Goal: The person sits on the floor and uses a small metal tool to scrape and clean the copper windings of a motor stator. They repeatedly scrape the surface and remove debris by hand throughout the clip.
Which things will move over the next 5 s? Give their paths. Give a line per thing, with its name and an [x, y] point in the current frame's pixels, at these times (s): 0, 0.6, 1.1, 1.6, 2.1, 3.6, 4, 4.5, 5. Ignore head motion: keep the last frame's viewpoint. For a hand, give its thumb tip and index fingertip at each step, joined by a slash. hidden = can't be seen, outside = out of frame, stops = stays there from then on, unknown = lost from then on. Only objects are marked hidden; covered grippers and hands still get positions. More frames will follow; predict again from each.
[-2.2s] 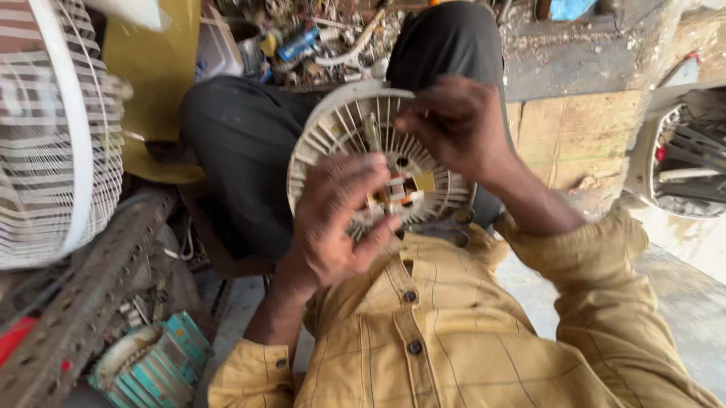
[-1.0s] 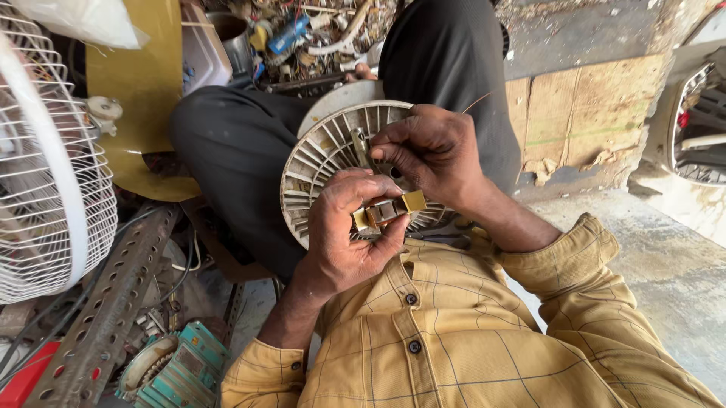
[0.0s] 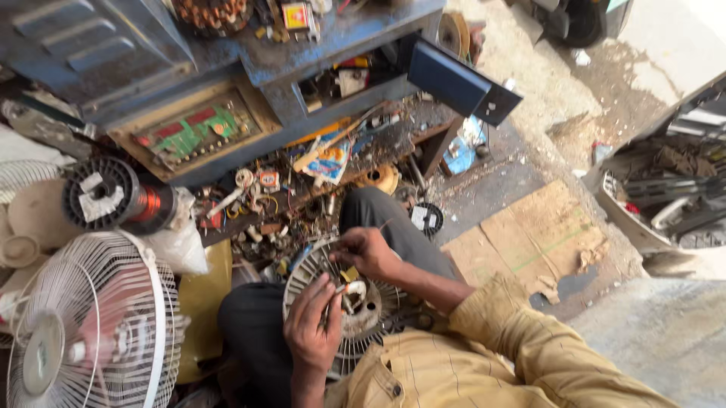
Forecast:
motor core with copper windings and shaft: [340, 284] [346, 293] [365, 287] [356, 292] [360, 295] [361, 287] [354, 291] [361, 289] [367, 289]
left hand: [337, 296]/[331, 286] [335, 256]/[322, 257] [376, 308]/[371, 304] [348, 267]/[345, 266] [357, 262]/[350, 260] [370, 306]/[365, 305] [349, 261]/[348, 255] [368, 257]/[361, 253] [358, 247]/[345, 247]
right hand: [330, 254]/[330, 250] [324, 251]/[325, 246] [390, 263]/[388, 267] [402, 309]/[408, 308] [368, 275]/[357, 269] [377, 252]/[378, 247] [396, 295]/[397, 298] [378, 278]/[381, 262] [359, 238]/[354, 237]

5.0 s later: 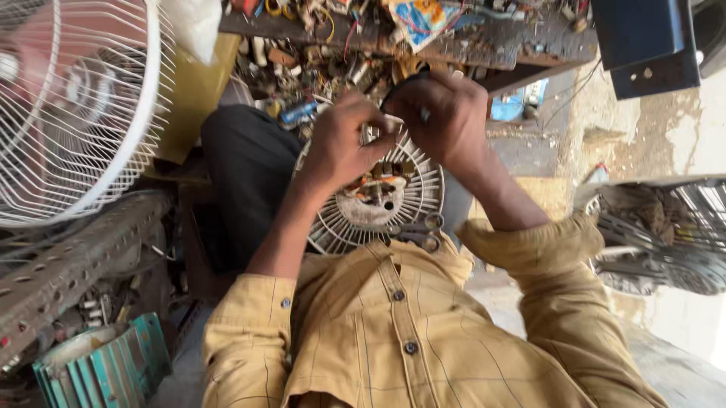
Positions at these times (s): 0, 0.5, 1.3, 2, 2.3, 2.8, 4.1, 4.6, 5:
motor core with copper windings and shaft: [378, 180] [363, 178] [356, 168] [349, 169] [351, 164] [367, 173] stops
thin copper wire: hidden hidden hidden hidden hidden [347, 138] [363, 134] [380, 154] [396, 173]
left hand: [393, 134]/[377, 125] [354, 201]/[364, 186] [340, 190]/[354, 179] [328, 191]/[326, 168] [338, 192]/[346, 171] [280, 162]/[268, 137] [277, 137]/[282, 129] [259, 113]/[259, 102] [394, 143]/[377, 141]
right hand: [395, 125]/[390, 120] [390, 174]/[386, 168] [386, 182]/[383, 177] [376, 162]/[376, 157] [370, 159]/[368, 152] [349, 135]/[349, 131] [358, 128]/[361, 125] [374, 137]/[373, 139] [386, 107]/[395, 103]

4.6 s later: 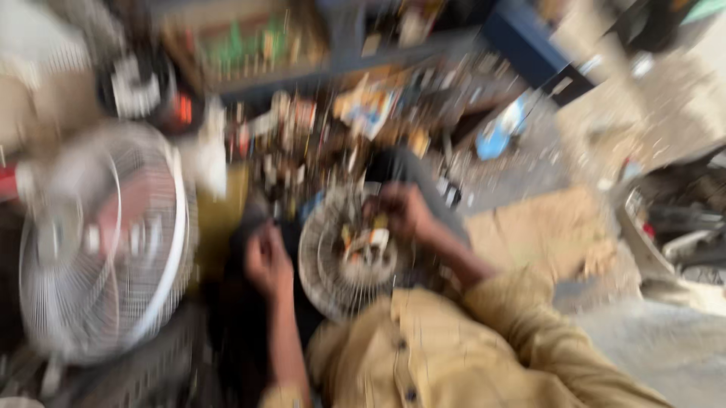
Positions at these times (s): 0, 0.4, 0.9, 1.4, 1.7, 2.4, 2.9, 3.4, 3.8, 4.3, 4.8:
thin copper wire: [376, 221] [391, 233] [414, 250] hidden hidden hidden hidden hidden hidden hidden hidden
left hand: [270, 220]/[269, 211] [383, 209]/[371, 211] [386, 262]/[391, 256] [378, 221]/[371, 215] [389, 270]/[385, 261] [367, 228]/[369, 217] [385, 258]/[384, 252] [369, 245]/[374, 236] [376, 216]/[368, 211] [368, 212]/[364, 212] [383, 255]/[383, 250]
right hand: [370, 208]/[368, 210] [364, 182]/[369, 177] [423, 254]/[424, 251] [382, 232]/[390, 233] [404, 217]/[413, 212] [389, 196]/[393, 191] [411, 210]/[417, 204] [410, 246]/[415, 241] [385, 212]/[375, 201] [383, 182]/[387, 182] [394, 208]/[393, 201]

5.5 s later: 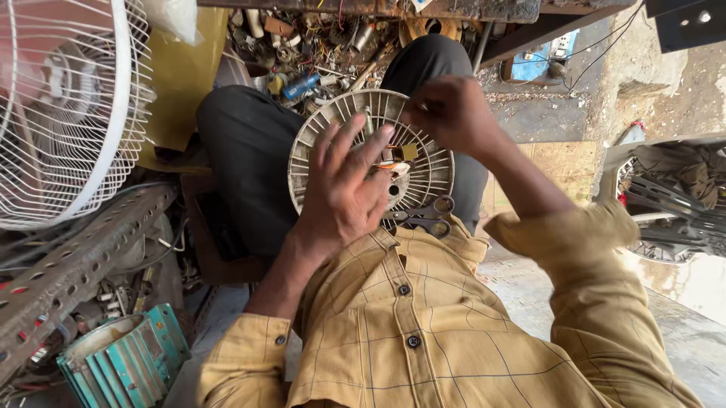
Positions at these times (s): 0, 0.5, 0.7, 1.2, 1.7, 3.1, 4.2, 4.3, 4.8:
motor core with copper windings and shaft: [391, 156] [392, 158] [390, 160] [393, 159] [394, 159] [385, 158] [380, 163] [386, 162] [369, 162]
left hand: [388, 184]/[385, 179] [390, 169]/[388, 165] [380, 142]/[380, 136] [384, 183]/[384, 182] [389, 154]/[389, 150] [379, 185]/[378, 183] [373, 135]/[373, 130] [383, 163]/[393, 150] [390, 128]/[378, 120]
right hand: [411, 120]/[416, 112] [423, 162]/[443, 140] [416, 101]/[421, 101] [418, 129]/[422, 129] [426, 187]/[416, 183] [397, 119]/[402, 111] [418, 227]/[410, 220] [440, 241]/[431, 232] [386, 139]/[381, 129]

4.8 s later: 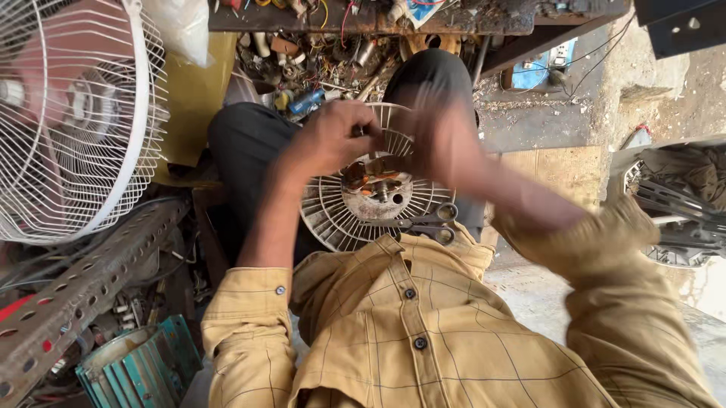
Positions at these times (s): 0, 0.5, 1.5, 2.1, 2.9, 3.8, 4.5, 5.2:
motor core with copper windings and shaft: [374, 172] [388, 170] [393, 169] [389, 169] [386, 175] [396, 168] [400, 168] [382, 173]
thin copper wire: hidden hidden [443, 143] [424, 200] [386, 230] [401, 214] hidden hidden
left hand: [394, 139]/[382, 132] [394, 131]/[383, 131] [390, 178]/[381, 167] [389, 171]/[383, 144] [380, 143]/[382, 137] [392, 179]/[388, 161] [392, 167]/[400, 169] [393, 148]/[392, 142]
right hand: [390, 150]/[385, 141] [399, 92]/[401, 90] [442, 135]/[449, 135] [436, 203]/[433, 198] [395, 241]/[397, 233] [411, 211]/[413, 206] [474, 248]/[478, 249] [411, 216]/[407, 205]

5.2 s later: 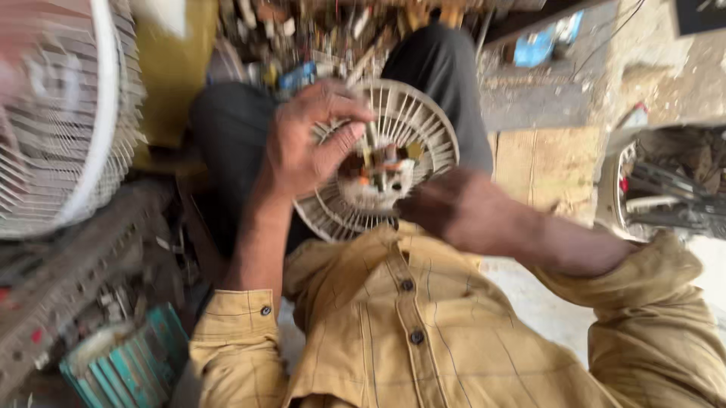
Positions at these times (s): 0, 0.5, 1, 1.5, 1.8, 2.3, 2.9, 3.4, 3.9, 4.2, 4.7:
motor core with copper windings and shaft: [380, 162] [371, 162] [383, 162] [385, 155] [362, 161] [378, 156] [380, 157] [381, 158] [384, 153] [361, 162] [376, 156]
left hand: [392, 135]/[391, 128] [390, 124]/[382, 116] [378, 124]/[375, 122] [382, 186]/[376, 186] [394, 127]/[388, 119] [405, 108]/[391, 101] [399, 113]/[372, 103] [376, 126]/[375, 122] [385, 181]/[385, 174] [391, 130]/[381, 121] [392, 113]/[385, 106]
right hand: [409, 206]/[405, 195] [380, 133]/[380, 111] [400, 88]/[403, 87] [415, 111]/[420, 105] [391, 169]/[385, 162] [401, 79]/[404, 80] [389, 97]/[396, 96] [397, 79]/[402, 78] [408, 119]/[419, 115] [391, 176]/[407, 172] [400, 94]/[399, 90]

